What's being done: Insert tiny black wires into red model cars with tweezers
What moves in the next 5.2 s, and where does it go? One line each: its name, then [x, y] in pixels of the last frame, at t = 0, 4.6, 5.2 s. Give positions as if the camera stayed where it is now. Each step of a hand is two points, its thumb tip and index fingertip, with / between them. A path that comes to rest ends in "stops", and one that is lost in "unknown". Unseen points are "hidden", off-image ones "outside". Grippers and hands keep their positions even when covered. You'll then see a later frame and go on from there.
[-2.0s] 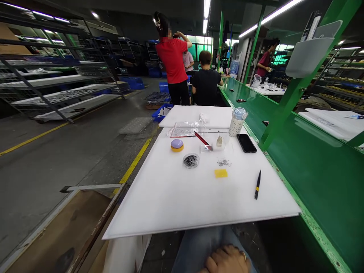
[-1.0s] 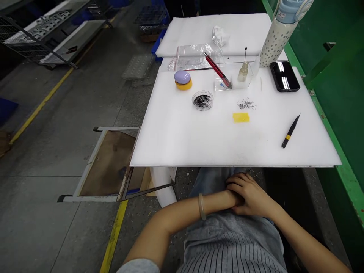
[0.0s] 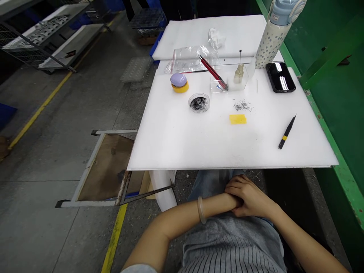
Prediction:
red model car on black base: [343, 60] outside [231, 154]
left hand: [239, 215]/[236, 194] [219, 156]/[229, 140] [226, 175]/[228, 139]
right hand: [232, 210]/[223, 196] outside [247, 117]/[252, 121]

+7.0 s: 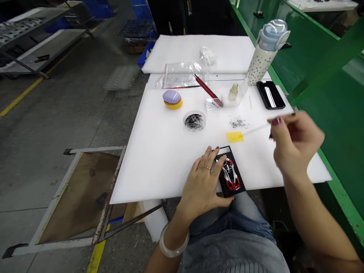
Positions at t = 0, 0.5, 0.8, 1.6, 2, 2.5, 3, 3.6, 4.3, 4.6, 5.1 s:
black tweezers with yellow band: [283, 150] [283, 150] [283, 150] [274, 151] [273, 98] [260, 103] [257, 105] [259, 106] [255, 108] [257, 111] [258, 108]
red model car on black base: [230, 173] [231, 174] [231, 175] [230, 172] [231, 163] stops
thin glue applicator needle: [259, 128] [241, 75] [238, 78] stops
left hand: [232, 198]/[225, 156] [238, 206]/[226, 157] [234, 202]/[226, 155] [238, 198]/[225, 155] [241, 185]/[228, 153] [237, 194]/[225, 151] [239, 199]/[224, 153] [241, 202]/[225, 152] [241, 199]/[226, 151] [236, 196]/[225, 151] [235, 199]/[225, 152]
right hand: [270, 116]/[271, 130] [239, 70]/[244, 66] [276, 124]/[282, 113] [271, 143]/[266, 141] [251, 107]/[251, 116] [243, 111]/[250, 113] [242, 115]/[248, 113] [245, 114]/[252, 113] [242, 116]/[249, 115] [243, 120]/[250, 119] [242, 117]/[251, 117]

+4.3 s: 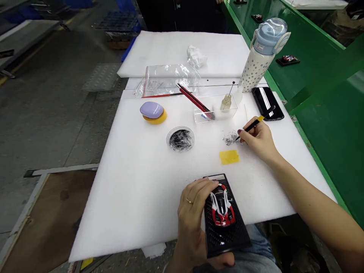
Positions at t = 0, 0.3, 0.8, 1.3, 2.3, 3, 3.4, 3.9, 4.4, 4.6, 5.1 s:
black tweezers with yellow band: [253, 125] [255, 128] [257, 127] [268, 169] [268, 158] [274, 195] [265, 194] [262, 193] stops
tiny black wire: hidden hidden hidden [227, 178] [235, 158] [234, 190] [225, 197] [223, 199] stops
left hand: outside/[219, 186] [233, 272]/[218, 186] outside/[218, 186] [236, 270]/[219, 179] [235, 271]/[219, 183] outside/[215, 183] outside/[219, 183] stops
right hand: [238, 132]/[245, 131] [239, 136]/[247, 135] [237, 135]/[248, 134] [241, 172]/[252, 172] [241, 155]/[250, 159] [252, 191]/[262, 194] [245, 194]/[254, 197] [241, 194]/[249, 197] stops

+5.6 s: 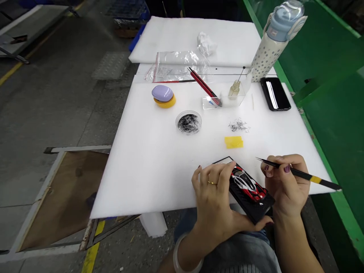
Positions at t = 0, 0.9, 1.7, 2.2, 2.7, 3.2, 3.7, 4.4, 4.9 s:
black tweezers with yellow band: [299, 174] [341, 201] outside outside [321, 205] [239, 195] [251, 86] [277, 176] [275, 178]
red model car on black base: [247, 187] [291, 173] outside outside outside outside outside hidden hidden
red model car on black base: [308, 80] [308, 80] [308, 80] [340, 92] outside [224, 181] [227, 187] stops
thin glue applicator needle: [241, 74] [241, 74] [241, 74] [241, 74] [241, 74] [241, 74] [244, 73] [247, 178] [248, 179]
left hand: [280, 220]/[235, 164] [234, 176]/[225, 159] [227, 179]/[226, 167] unknown
right hand: [284, 163]/[280, 165] [312, 183]/[319, 183] outside [326, 94]/[338, 93] [355, 111]/outside [230, 203]/[235, 199] [242, 74]/[242, 82] [258, 161]/[268, 176] [255, 164]/[265, 178]

